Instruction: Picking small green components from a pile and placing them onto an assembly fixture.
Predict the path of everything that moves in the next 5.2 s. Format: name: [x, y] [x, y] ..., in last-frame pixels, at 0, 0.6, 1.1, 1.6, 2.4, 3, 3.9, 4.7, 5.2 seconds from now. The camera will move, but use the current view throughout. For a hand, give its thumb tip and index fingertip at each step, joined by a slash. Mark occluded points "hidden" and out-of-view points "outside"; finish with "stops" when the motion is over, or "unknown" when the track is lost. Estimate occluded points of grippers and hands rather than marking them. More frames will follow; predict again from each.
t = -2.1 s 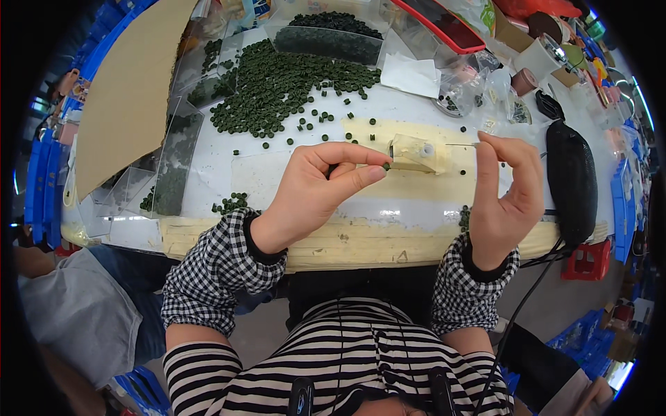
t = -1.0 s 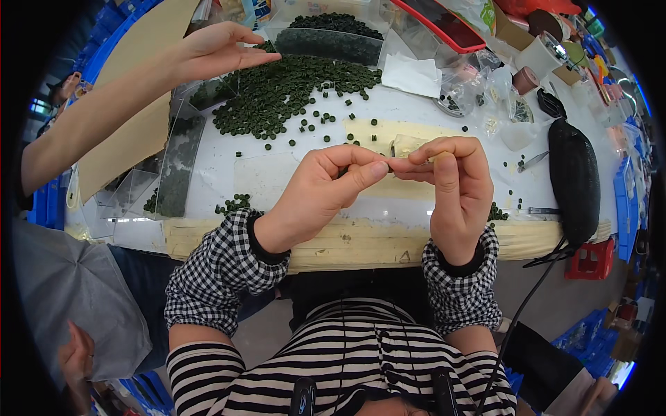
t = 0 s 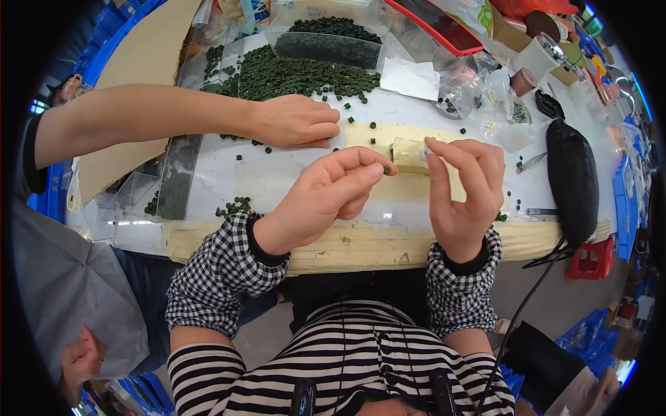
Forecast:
thin needle applicator with wooden handle: [428, 149] [430, 146] [430, 146] [442, 164] [446, 150] [434, 150] [423, 147] stops
small green round component: [387, 171] [391, 175] [382, 167] [386, 173] [387, 179] [379, 177] [377, 177] [377, 179] [379, 182]
left hand: [376, 168]/[391, 174] [380, 180]/[391, 172] [377, 174]/[384, 166] [377, 182]/[383, 172] [377, 188]/[384, 178] [372, 182]/[377, 176] [369, 183]/[374, 177] [369, 186]/[374, 178] [370, 191]/[376, 181]
right hand: [430, 157]/[434, 142] [402, 172]/[406, 164] [455, 145]/[460, 134] [457, 157]/[459, 153] [466, 140]/[464, 142] [442, 146]/[448, 145] [488, 202]/[493, 201] [466, 197]/[472, 196] [402, 188]/[404, 179]

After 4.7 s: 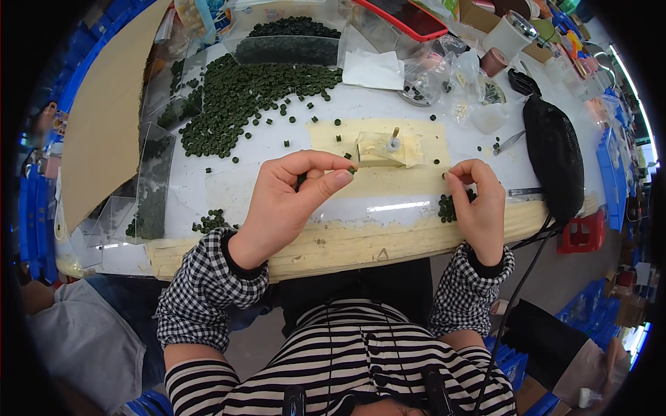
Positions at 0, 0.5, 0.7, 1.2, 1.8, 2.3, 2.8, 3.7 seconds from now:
right hand: [451, 178]/[456, 177] [378, 176]/[378, 167] [372, 178]/[372, 167] [370, 181]/[367, 164] [367, 180]/[369, 165] [366, 186]/[360, 164] [366, 190]/[358, 165] [365, 192]/[359, 168]

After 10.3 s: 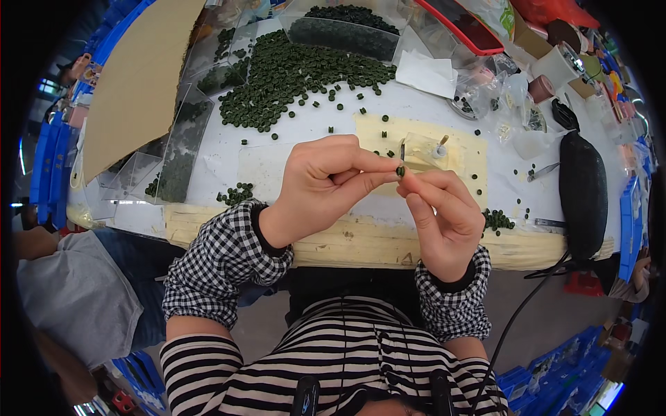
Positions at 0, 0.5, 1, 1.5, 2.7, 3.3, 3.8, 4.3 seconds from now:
left hand: [385, 179]/[394, 163] [387, 187]/[403, 162] [376, 189]/[405, 164] unknown

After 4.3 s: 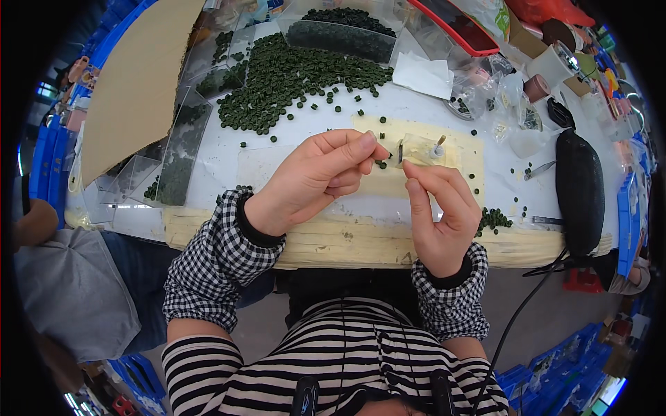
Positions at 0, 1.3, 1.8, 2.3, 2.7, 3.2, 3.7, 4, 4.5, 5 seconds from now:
thin needle applicator with wooden handle: [441, 140] [494, 156] [419, 168] [416, 169] [455, 147] [442, 142] stops
small green round component: hidden [389, 161] [393, 171] [392, 172] [390, 169] [388, 165] [386, 167] [390, 175] [398, 182] [396, 175]
left hand: [365, 143]/[386, 149] [375, 163]/[393, 154] [379, 172]/[394, 163] [379, 174]/[392, 165] [378, 171]/[391, 163] [375, 168]/[388, 160] [375, 170]/[386, 159] [381, 178]/[388, 167] [385, 188]/[389, 175] [384, 180]/[389, 169]
right hand: [413, 182]/[410, 163] [509, 159]/[518, 158] [443, 157]/[443, 154] [439, 154]/[431, 157] [462, 142]/[472, 147] [490, 166]/[499, 155] [483, 198]/[487, 194] [483, 187]/[486, 186] [406, 188]/[412, 182] [398, 194]/[403, 179]

